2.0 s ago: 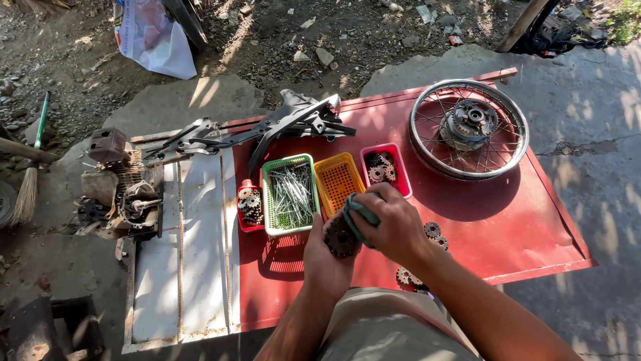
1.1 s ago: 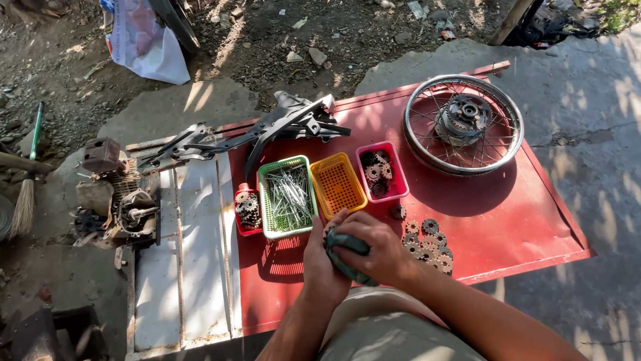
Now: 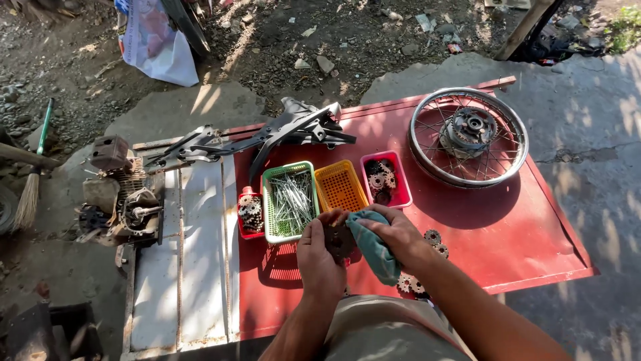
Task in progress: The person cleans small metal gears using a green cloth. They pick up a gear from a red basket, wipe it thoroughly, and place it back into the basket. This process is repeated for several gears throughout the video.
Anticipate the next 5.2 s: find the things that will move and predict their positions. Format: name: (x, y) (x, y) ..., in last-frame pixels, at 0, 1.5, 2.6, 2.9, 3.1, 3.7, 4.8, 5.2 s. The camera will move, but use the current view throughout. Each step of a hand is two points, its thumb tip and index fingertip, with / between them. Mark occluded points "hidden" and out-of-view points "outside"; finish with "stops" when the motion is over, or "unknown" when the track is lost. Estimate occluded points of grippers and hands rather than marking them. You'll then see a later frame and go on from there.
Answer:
green cloth: (373, 246) (372, 252) (346, 246) (372, 235) (364, 259) (360, 230) (350, 261) (347, 252)
small rusty metal gear: (338, 240) (342, 239) (341, 241) (340, 242) (337, 242) (344, 254) (339, 254) (337, 254)
left hand: (314, 222)/(331, 213) (322, 219)/(338, 212) (316, 223)/(352, 215) (318, 218)/(341, 211) (317, 220)/(332, 217) (316, 225)/(340, 223) (317, 224)/(347, 221) (319, 226)/(349, 218)
right hand: (366, 223)/(356, 217) (364, 229)/(356, 225) (343, 258)/(336, 238) (360, 225)/(362, 220) (354, 236)/(347, 232) (351, 232)/(351, 213) (343, 256)/(336, 237) (347, 257)/(341, 234)

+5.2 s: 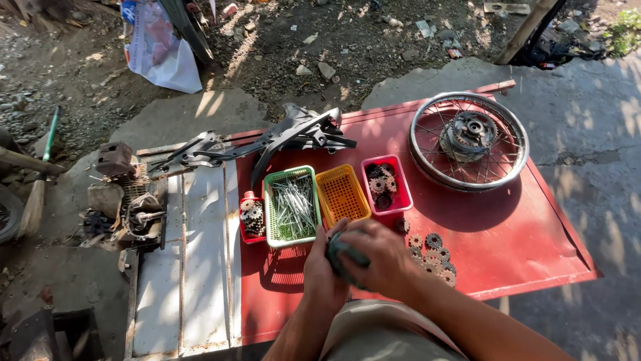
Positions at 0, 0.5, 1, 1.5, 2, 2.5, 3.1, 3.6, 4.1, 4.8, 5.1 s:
green cloth: (346, 256) (343, 243) (349, 270) (336, 258) (351, 230) (341, 265) (351, 231) (364, 234) (349, 237) (364, 259) (357, 243)
small rusty metal gear: (335, 259) (332, 253) (331, 252) (330, 250) (329, 249) (331, 248) (333, 248) (332, 246) (338, 256) (339, 251) (340, 259)
left hand: (318, 230)/(348, 223) (312, 228)/(343, 224) (311, 229)/(328, 227) (310, 228)/(342, 225) (310, 230)/(330, 221) (308, 232)/(334, 222) (307, 233)/(338, 221) (307, 231)/(333, 221) (316, 231)/(348, 222) (318, 228)/(335, 222) (323, 232)/(351, 227)
right hand: (345, 261)/(339, 238) (344, 248)/(338, 228) (337, 253)/(331, 243) (334, 269)/(325, 248) (346, 232)/(345, 217) (334, 261)/(328, 241) (347, 233)/(346, 217) (355, 223)/(353, 217) (344, 237)/(344, 220) (353, 241)/(349, 230) (351, 241)/(351, 224)

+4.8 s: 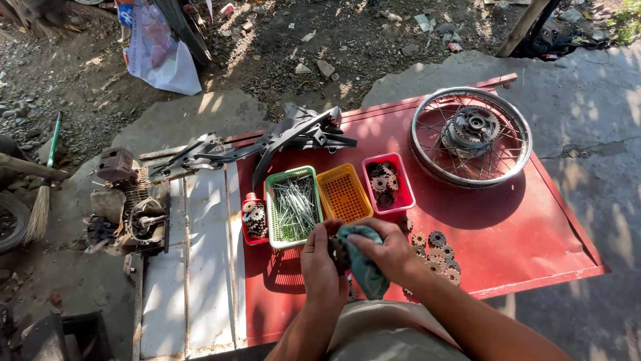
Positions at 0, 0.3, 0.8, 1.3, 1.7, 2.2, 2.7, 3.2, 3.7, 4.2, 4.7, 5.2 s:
green cloth: (364, 260) (356, 244) (371, 239) (352, 244) (359, 233) (348, 266) (355, 238) (357, 265) (346, 257) (351, 264) (346, 257) (350, 270)
left hand: (317, 230)/(334, 223) (322, 233)/(350, 228) (319, 231)/(339, 221) (320, 232)/(343, 227) (316, 234)/(337, 225) (324, 233)/(346, 230) (324, 235)/(347, 225) (315, 233)/(331, 232) (320, 234)/(349, 234) (326, 235)/(337, 229) (322, 234)/(346, 234) (324, 231)/(341, 232)
right hand: (352, 241)/(348, 231) (350, 242)/(350, 224) (362, 229)/(361, 224) (346, 242)/(346, 226) (354, 231)/(353, 218) (340, 261)/(335, 243) (351, 239)/(349, 223) (344, 248)/(340, 241) (341, 259)/(335, 238) (340, 250)/(339, 239) (342, 259)/(336, 235) (339, 262)/(337, 249)

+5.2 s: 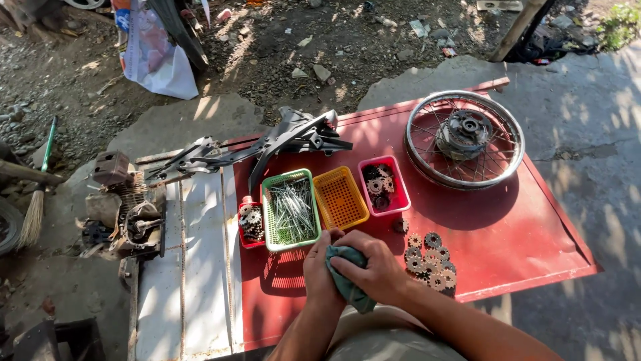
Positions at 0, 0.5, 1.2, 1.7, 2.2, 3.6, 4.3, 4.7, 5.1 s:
green cloth: (348, 273) (360, 266) (347, 284) (347, 253) (358, 265) (370, 267) (351, 243) (366, 236) (357, 272)
left hand: (322, 234)/(339, 235) (316, 232)/(328, 234) (323, 239)/(335, 236) (316, 234)/(342, 226) (302, 230)/(326, 237) (318, 232)/(334, 228) (325, 237)/(347, 230) (315, 236)/(339, 226) (321, 236)/(335, 234)
right hand: (337, 265)/(334, 252) (351, 255)/(348, 238) (337, 277)/(332, 259) (346, 261)/(338, 242) (349, 253)/(343, 244) (360, 257)/(354, 247) (352, 253)/(344, 237) (358, 235)/(357, 222) (349, 261)/(340, 246)

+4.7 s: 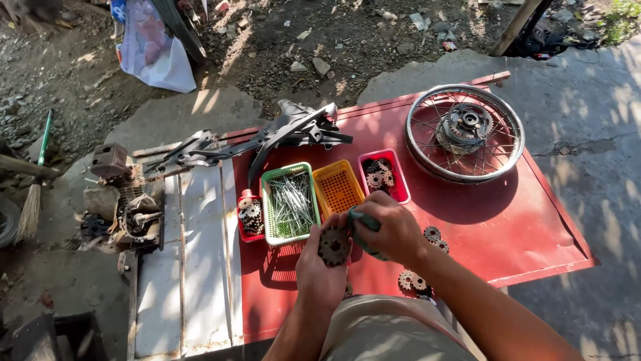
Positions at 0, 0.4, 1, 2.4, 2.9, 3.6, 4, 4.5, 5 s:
green cloth: (365, 227) (356, 262) (344, 241) (345, 242) (344, 255) (342, 254) (353, 251) (385, 251) (434, 259)
small rusty metal gear: (335, 247) (330, 246) (335, 251) (329, 248) hidden hidden hidden hidden (426, 222)
left hand: (314, 227)/(337, 217) (319, 227)/(333, 224) (322, 228)/(348, 218) (319, 226)/(346, 218) (325, 229)/(351, 225) (321, 231)/(347, 226) (326, 244)/(358, 230) (344, 243)/(362, 236) (409, 235)/(408, 231)
right hand: (357, 226)/(356, 212) (348, 252)/(339, 237) (345, 248)/(339, 230) (345, 249)/(339, 231) (346, 261)/(339, 243) (344, 261)/(341, 249) (350, 259)/(345, 247) (382, 241)/(366, 228) (424, 238)/(421, 238)

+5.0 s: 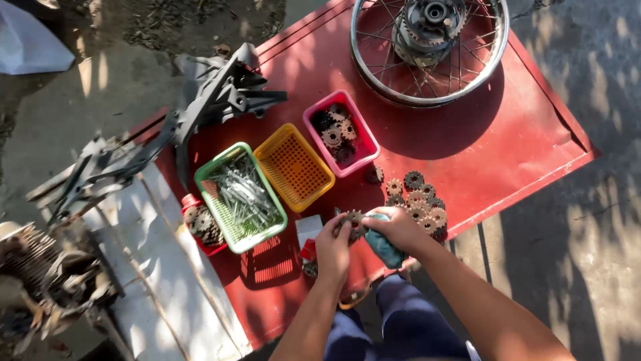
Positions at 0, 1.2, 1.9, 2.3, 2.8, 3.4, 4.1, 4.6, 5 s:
green cloth: (382, 242) (353, 207) (378, 216) (379, 207) (358, 221) (294, 252) (279, 247) (267, 287) (268, 286)
small rusty metal gear: (354, 222) (336, 148) (322, 136) stops
small black metal gear: (414, 180) (414, 180) (414, 180) (370, 179) (345, 184) (315, 217) (253, 285) (229, 292) hidden
left hand: (349, 223)/(348, 215) (329, 172)/(324, 163) (366, 200)/(369, 188) (368, 191)/(359, 188) (345, 181)/(354, 190) (270, 227)/(297, 229) (234, 259)/(268, 227) (216, 262)/(251, 237) (225, 251)/(263, 231)
right hand: (365, 222)/(362, 220) (335, 180)/(334, 167) (378, 202)/(383, 191) (373, 190)/(379, 185) (351, 211)/(342, 205) (300, 275)/(281, 240) (285, 265)/(268, 244) (281, 306)/(254, 291) (279, 291)/(250, 278)

